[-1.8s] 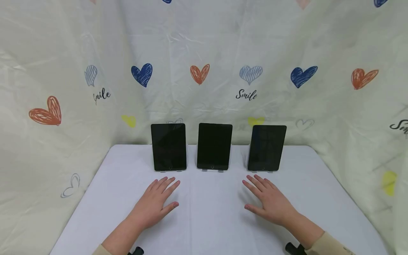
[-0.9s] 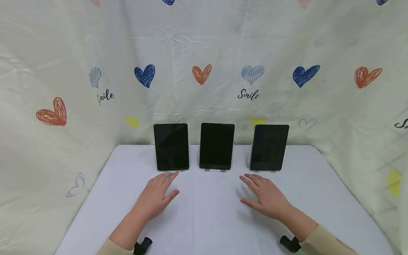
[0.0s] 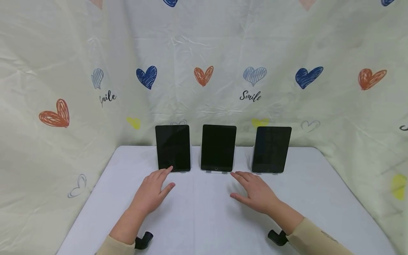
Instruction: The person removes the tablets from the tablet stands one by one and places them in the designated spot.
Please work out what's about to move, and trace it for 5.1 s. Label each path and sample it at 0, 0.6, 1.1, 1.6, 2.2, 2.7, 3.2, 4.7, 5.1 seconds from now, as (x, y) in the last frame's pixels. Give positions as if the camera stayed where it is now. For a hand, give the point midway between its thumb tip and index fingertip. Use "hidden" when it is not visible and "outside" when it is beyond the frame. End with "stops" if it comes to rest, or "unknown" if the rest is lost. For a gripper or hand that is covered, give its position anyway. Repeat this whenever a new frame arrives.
left hand: (178, 177) (173, 172) (170, 169) (166, 167) (161, 163) (158, 161) (158, 157) (163, 148) (162, 148)
right hand: (236, 185) (228, 180) (224, 177) (219, 174) (213, 169) (208, 167) (204, 162) (194, 149) (193, 148)

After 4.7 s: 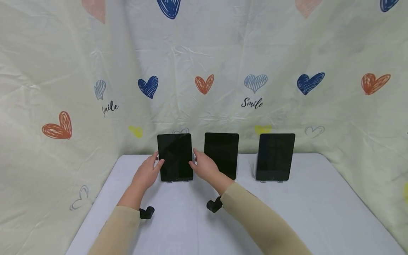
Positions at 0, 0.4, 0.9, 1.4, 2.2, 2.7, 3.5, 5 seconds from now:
black tablet: (175, 157) (175, 157) (175, 158) (174, 159) (175, 160) (177, 165) (179, 176) (173, 203)
left hand: (165, 156) (164, 156) (163, 157) (162, 158) (162, 158) (164, 162) (165, 171) (159, 201)
right hand: (196, 156) (195, 156) (196, 156) (196, 155) (197, 157) (200, 160) (202, 170) (195, 201)

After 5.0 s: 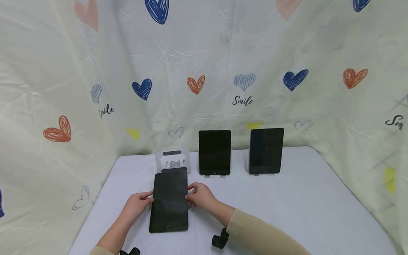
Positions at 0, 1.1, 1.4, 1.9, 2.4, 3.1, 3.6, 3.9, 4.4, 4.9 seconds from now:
black tablet: (170, 198) (168, 209) stops
left hand: (157, 197) (157, 205) (158, 205) (157, 207) (157, 207) (156, 202) (161, 191) (169, 188) (181, 182) (188, 173)
right hand: (191, 195) (190, 204) (191, 203) (191, 204) (192, 204) (193, 204) (198, 198) (203, 195) (215, 188) (228, 178)

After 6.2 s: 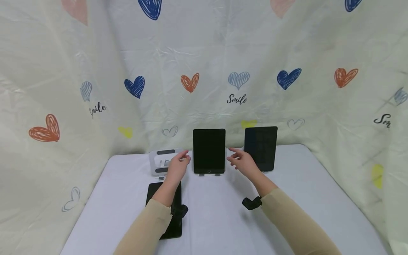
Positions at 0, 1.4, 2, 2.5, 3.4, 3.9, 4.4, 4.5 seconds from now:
left hand: (195, 154) (199, 145) (199, 146) (198, 146) (199, 147) (199, 148) (201, 150) (201, 151)
right hand: (233, 154) (229, 145) (230, 145) (230, 146) (231, 145) (232, 146) (235, 148) (234, 149)

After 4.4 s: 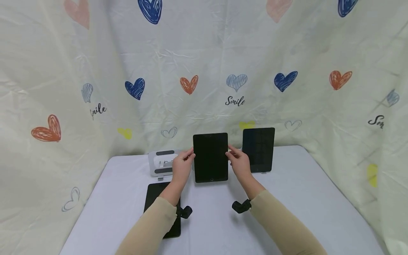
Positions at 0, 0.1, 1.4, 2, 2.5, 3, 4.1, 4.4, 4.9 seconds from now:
black tablet: (211, 157) (211, 159) (211, 181) (213, 190) (216, 198) (217, 202) stops
left hand: (200, 151) (200, 152) (199, 172) (200, 182) (202, 192) (204, 197) stops
right hand: (233, 149) (233, 150) (232, 170) (233, 179) (235, 187) (235, 191) stops

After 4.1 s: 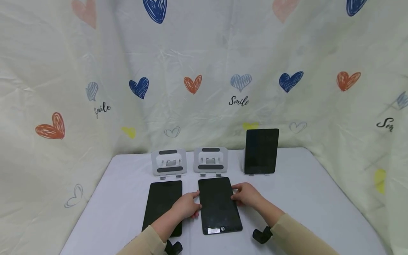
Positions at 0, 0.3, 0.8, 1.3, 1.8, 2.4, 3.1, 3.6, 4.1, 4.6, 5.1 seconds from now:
left hand: (206, 201) (206, 200) (206, 199) (206, 198) (206, 193) (214, 182) (234, 171) (244, 163) (249, 155) (251, 151) (254, 152)
right hand: (237, 194) (237, 194) (237, 194) (238, 192) (243, 190) (253, 184) (268, 170) (279, 160) (287, 155) (283, 152) (281, 150)

